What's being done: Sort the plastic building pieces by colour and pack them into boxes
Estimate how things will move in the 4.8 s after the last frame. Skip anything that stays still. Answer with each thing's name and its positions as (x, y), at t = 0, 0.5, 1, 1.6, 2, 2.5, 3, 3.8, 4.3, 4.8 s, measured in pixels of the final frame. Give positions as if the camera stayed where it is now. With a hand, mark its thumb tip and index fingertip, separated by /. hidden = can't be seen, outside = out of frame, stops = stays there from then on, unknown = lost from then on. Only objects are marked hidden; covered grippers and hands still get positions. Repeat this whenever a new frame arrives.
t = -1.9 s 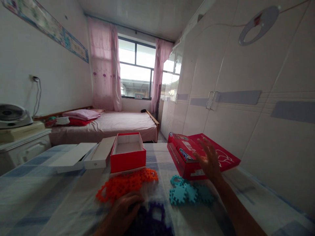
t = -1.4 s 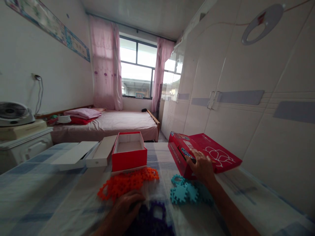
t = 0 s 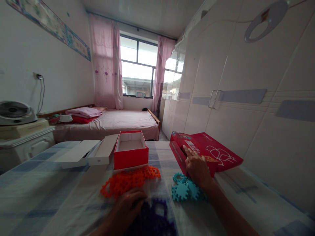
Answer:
red shoebox with white interior: (131, 150) (131, 150) (131, 150) (131, 150) (131, 150) (131, 150) (130, 149) (257, 172) (301, 235) (283, 221)
right hand: (188, 158)/(184, 148) (187, 161)/(183, 150) (179, 142)/(183, 142) (181, 139)/(182, 142) (179, 143)/(180, 146) (168, 152)/(165, 142) (136, 161)/(136, 150) outside outside outside

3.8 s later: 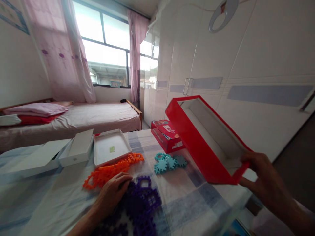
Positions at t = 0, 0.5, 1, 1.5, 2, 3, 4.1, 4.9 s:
red shoebox with white interior: (209, 139) (232, 171) (224, 166) (225, 165) stops
large bunch of teal building pieces: (170, 163) (170, 163) (170, 163) (170, 163) (170, 163) (176, 151) (208, 147) (208, 147)
small bunch of teal building pieces: hidden hidden hidden hidden (180, 162) (180, 162) (176, 156) (186, 159)
right hand: (235, 172)/(242, 162) (263, 197)/(269, 187) (250, 184)/(249, 170) unknown

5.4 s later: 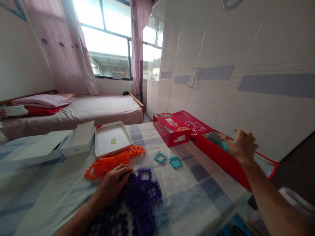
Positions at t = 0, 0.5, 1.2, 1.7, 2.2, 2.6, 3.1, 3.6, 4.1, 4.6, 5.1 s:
patterned shoebox lid: (113, 140) (113, 140) (113, 140) (113, 140) (108, 138) (107, 133) (197, 99) (221, 122) (246, 146) (254, 150) (204, 145)
small bunch of teal building pieces: (225, 145) (227, 151) (227, 151) hidden hidden hidden hidden hidden hidden hidden hidden
teal square building piece: (176, 163) (175, 163) (160, 155) hidden hidden hidden hidden hidden hidden hidden hidden
left hand: (130, 174)/(134, 173) (129, 173)/(134, 173) (130, 174)/(134, 172) (128, 175)/(133, 173) (126, 175)/(133, 173) (127, 175)/(133, 172) (129, 173)/(134, 172) (131, 174)/(134, 172) (131, 174)/(134, 173) (130, 174)/(134, 172) (123, 168)/(129, 166)
right hand: (222, 133)/(233, 129) (174, 159)/(175, 157) (160, 156)/(160, 151) (212, 130)/(213, 128) (120, 146)/(117, 146) (120, 140)/(117, 141) (215, 128)/(215, 133) unknown

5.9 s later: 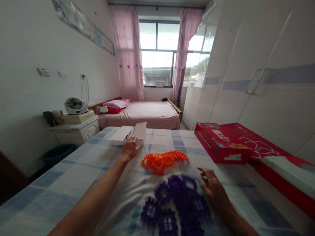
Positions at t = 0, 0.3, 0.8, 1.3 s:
narrow white cardboard box: (138, 133) (138, 134) (180, 145) (196, 148)
left hand: (138, 146)/(140, 138) (137, 143)/(139, 142) (176, 158)/(177, 159) (193, 157)/(197, 154)
right hand: (201, 177)/(197, 169) (202, 179)/(198, 170) (207, 164)/(204, 159) (205, 155)/(204, 146)

